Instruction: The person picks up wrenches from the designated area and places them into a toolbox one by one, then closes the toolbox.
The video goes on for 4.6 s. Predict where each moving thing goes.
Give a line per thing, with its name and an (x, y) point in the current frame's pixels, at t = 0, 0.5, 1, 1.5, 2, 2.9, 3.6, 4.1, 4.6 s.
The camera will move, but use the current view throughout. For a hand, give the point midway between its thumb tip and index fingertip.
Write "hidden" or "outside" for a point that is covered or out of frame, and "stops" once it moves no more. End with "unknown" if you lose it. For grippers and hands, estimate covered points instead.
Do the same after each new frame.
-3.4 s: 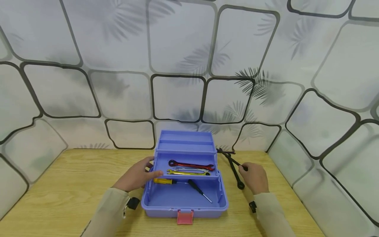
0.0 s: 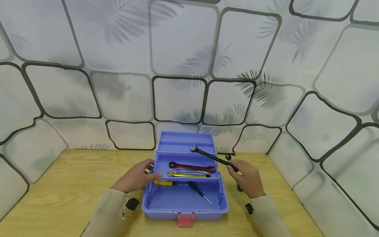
black combination wrench: (214, 158) (211, 161) (207, 164) (196, 168) (189, 170) stops
black combination wrench: (232, 167) (232, 167) (232, 167) (232, 167) (232, 167) (232, 167) (235, 172) stops
right hand: (227, 165) (224, 168) (221, 169) (209, 171) (203, 172) (237, 174) (241, 187) stops

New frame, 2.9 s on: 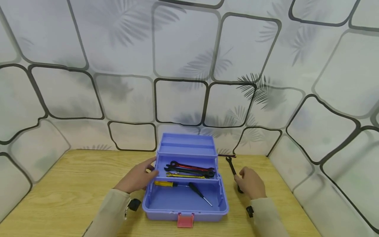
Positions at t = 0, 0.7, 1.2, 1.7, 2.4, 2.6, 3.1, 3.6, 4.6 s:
right hand: (238, 176) (241, 189) (241, 189) (241, 189) (241, 189) stops

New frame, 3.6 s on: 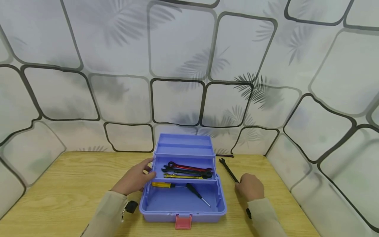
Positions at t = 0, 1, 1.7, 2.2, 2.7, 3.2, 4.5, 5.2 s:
black combination wrench: (231, 173) (231, 173) (233, 167) (235, 160) (232, 157) (228, 154) (205, 161) (195, 170)
right hand: (240, 187) (241, 187) (241, 175) (243, 166) (240, 164) (239, 162) (221, 167) (212, 173)

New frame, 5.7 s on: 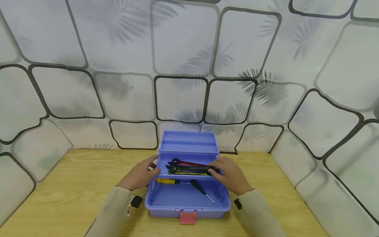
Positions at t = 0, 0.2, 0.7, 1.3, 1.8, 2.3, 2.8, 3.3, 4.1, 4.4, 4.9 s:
black combination wrench: (192, 169) (190, 169) (183, 160) stops
purple wrench: (229, 153) (229, 153) (229, 153) (229, 153) (229, 153) (228, 152) (227, 153) (229, 159) (230, 166) (231, 167) (233, 166)
right hand: (208, 169) (205, 168) (218, 162) (233, 163) (236, 162) (235, 160) (233, 160) (239, 166) (239, 176) (241, 178) (242, 175)

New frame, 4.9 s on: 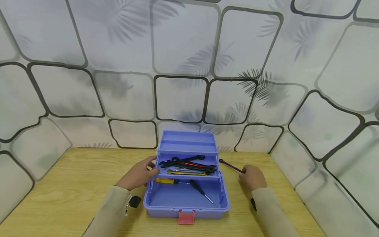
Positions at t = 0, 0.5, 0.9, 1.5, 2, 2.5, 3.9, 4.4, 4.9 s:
purple wrench: (233, 167) (236, 165) (236, 168) (237, 169) (236, 170) (236, 167) (222, 155) (220, 155) (215, 156)
right hand: (242, 176) (242, 175) (243, 179) (244, 181) (240, 184) (241, 179) (227, 166) (226, 166) (223, 166)

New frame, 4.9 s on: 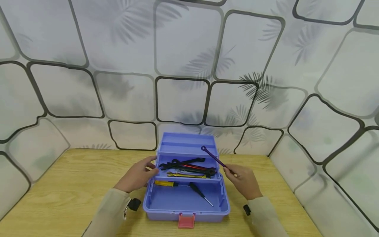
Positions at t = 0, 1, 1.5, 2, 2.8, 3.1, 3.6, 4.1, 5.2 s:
purple wrench: (215, 158) (192, 171) stops
left hand: (159, 163) (159, 163) (159, 163) (159, 163) (159, 163) (160, 163) (159, 163) (150, 159) (157, 161)
right hand: (224, 169) (207, 172) (218, 161) (223, 162) (223, 164) (224, 166) (223, 167) (220, 167) (217, 167)

